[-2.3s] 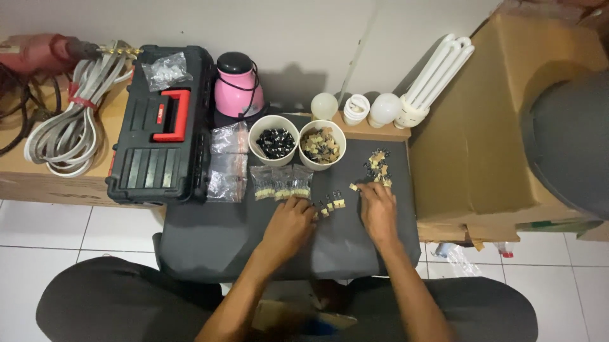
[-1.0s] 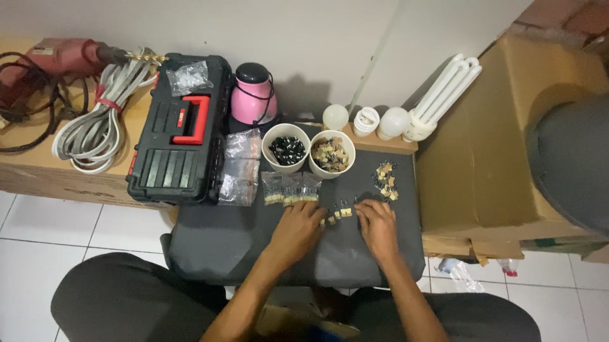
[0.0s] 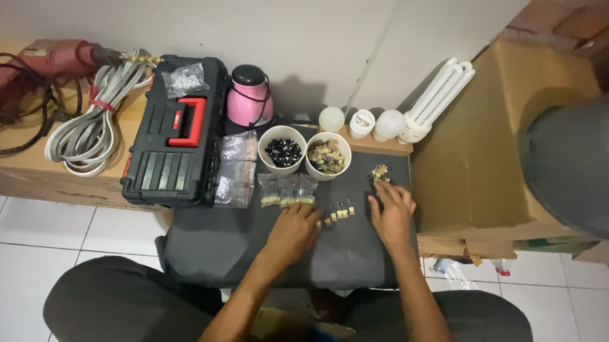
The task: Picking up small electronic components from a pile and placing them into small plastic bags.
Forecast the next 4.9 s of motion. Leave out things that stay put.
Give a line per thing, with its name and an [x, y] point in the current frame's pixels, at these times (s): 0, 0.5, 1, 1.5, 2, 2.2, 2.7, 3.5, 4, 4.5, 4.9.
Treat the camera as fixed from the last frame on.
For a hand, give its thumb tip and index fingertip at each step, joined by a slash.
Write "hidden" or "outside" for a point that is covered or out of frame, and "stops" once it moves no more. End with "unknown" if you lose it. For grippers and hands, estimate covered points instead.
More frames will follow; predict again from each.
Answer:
small beige component with black leads: hidden [368, 199] [357, 205] [354, 205] hidden hidden hidden hidden hidden hidden hidden
left hand: [316, 229]/[318, 215] [314, 232]/[321, 216] [315, 234]/[321, 219] [329, 242]/[331, 222] [333, 245]/[330, 220] [332, 244]/[330, 220] [323, 239]/[323, 220] [325, 238]/[327, 226] [322, 238]/[324, 223] [328, 242]/[328, 228] [321, 239]/[324, 224]
right hand: [372, 198]/[374, 185] [367, 201]/[365, 190] [362, 211]/[354, 206] [354, 213]/[350, 209] [348, 216]/[346, 213] [347, 217]/[345, 214] [346, 218]/[343, 213] [340, 223]/[335, 218] [337, 226]/[330, 221] [340, 222]/[337, 214] [339, 223]/[336, 217]

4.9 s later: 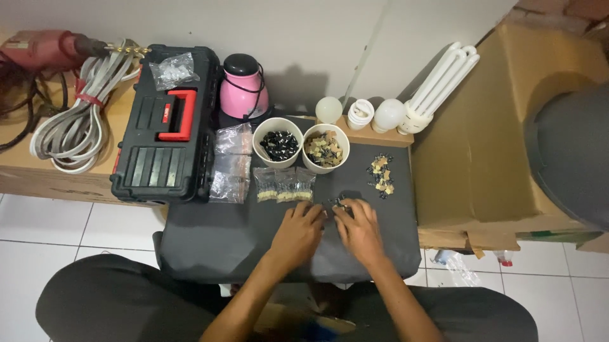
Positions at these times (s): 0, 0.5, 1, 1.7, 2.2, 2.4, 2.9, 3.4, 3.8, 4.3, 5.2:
small beige component with black leads: hidden hidden hidden hidden hidden hidden hidden hidden [365, 188] [357, 191] [347, 203]
left hand: [319, 234]/[323, 218] [315, 226]/[316, 213] [326, 237]/[328, 216] [324, 236]/[325, 219] [334, 240]/[338, 214] [337, 242]/[337, 215] [341, 247]/[339, 215] stops
right hand: [338, 217]/[334, 211] [335, 219]/[332, 211] [338, 215]/[337, 205] [339, 216]/[337, 209] [343, 213]/[340, 207] [344, 212]/[339, 207] [343, 210]/[342, 202] [352, 206]/[350, 198] [362, 202]/[363, 189] [359, 208]/[355, 196] [348, 212]/[345, 204]

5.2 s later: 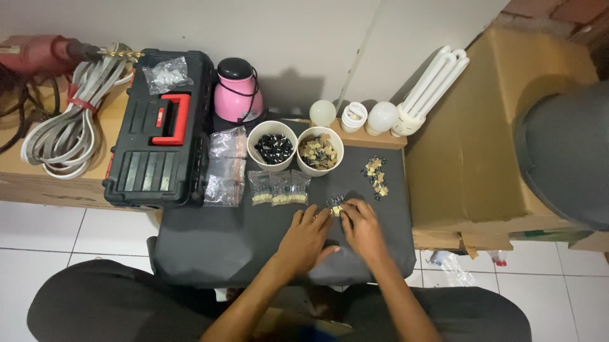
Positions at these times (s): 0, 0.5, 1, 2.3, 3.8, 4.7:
small beige component with black leads: [333, 211] [331, 211] [331, 211] [320, 218] [322, 216] [318, 219]
left hand: [337, 250]/[331, 220] [338, 247]/[332, 220] [336, 246]/[331, 219] [309, 226]/[309, 220] [311, 225]/[315, 216] [304, 221]/[306, 215]
right hand: [344, 214]/[341, 207] [338, 216]/[336, 209] [338, 217]/[333, 211] [335, 219]/[330, 215] stops

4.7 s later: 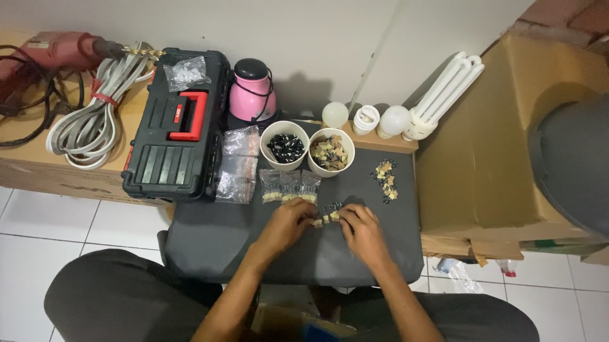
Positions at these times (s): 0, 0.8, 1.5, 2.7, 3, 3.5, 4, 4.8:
left hand: [312, 221]/[315, 215] [313, 232]/[317, 225] [312, 233]/[315, 226] [318, 235]/[322, 223] [334, 239]/[334, 220] stops
right hand: [343, 219]/[337, 216] [327, 230]/[321, 223] [326, 231]/[322, 224] [338, 225]/[332, 219] [346, 223]/[339, 216] [348, 223]/[341, 217] [338, 225]/[335, 218] [349, 221]/[346, 213]

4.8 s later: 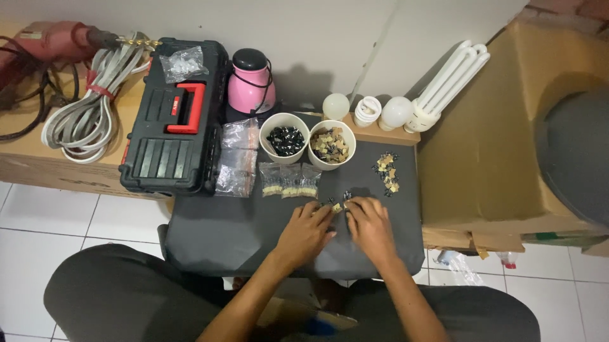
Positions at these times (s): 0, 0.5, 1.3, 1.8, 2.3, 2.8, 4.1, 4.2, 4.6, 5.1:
left hand: [334, 235]/[332, 215] [336, 235]/[335, 215] [312, 216]/[311, 215] [309, 222]/[310, 219] [309, 223]/[312, 220] [313, 226]/[316, 220] [315, 225]/[317, 217] [314, 225]/[317, 217] [312, 226]/[313, 218] [312, 227]/[310, 216]
right hand: [349, 214]/[346, 206] [353, 212]/[350, 204] [338, 218]/[335, 211] [332, 223]/[327, 216] [331, 223]/[327, 214] [334, 221]/[332, 212] [327, 225]/[324, 217] [325, 227]/[322, 218] [321, 227]/[318, 218] [317, 230]/[315, 217]

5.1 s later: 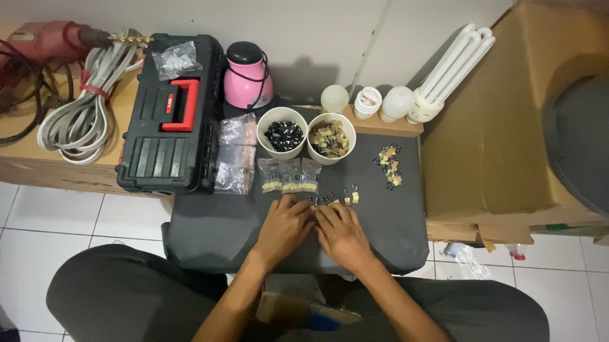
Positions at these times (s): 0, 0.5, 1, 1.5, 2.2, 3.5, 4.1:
left hand: [312, 224]/[310, 212] [311, 224]/[307, 216] [309, 222]/[306, 216] [309, 224]/[310, 215] [312, 226]/[315, 215] [330, 233]/[331, 213] [333, 234]/[333, 211]
right hand: [317, 227]/[315, 213] [317, 224]/[315, 212] [318, 224]/[315, 211] [318, 225]/[315, 212] [325, 221]/[323, 211] [347, 218]/[343, 206] [346, 219]/[340, 206]

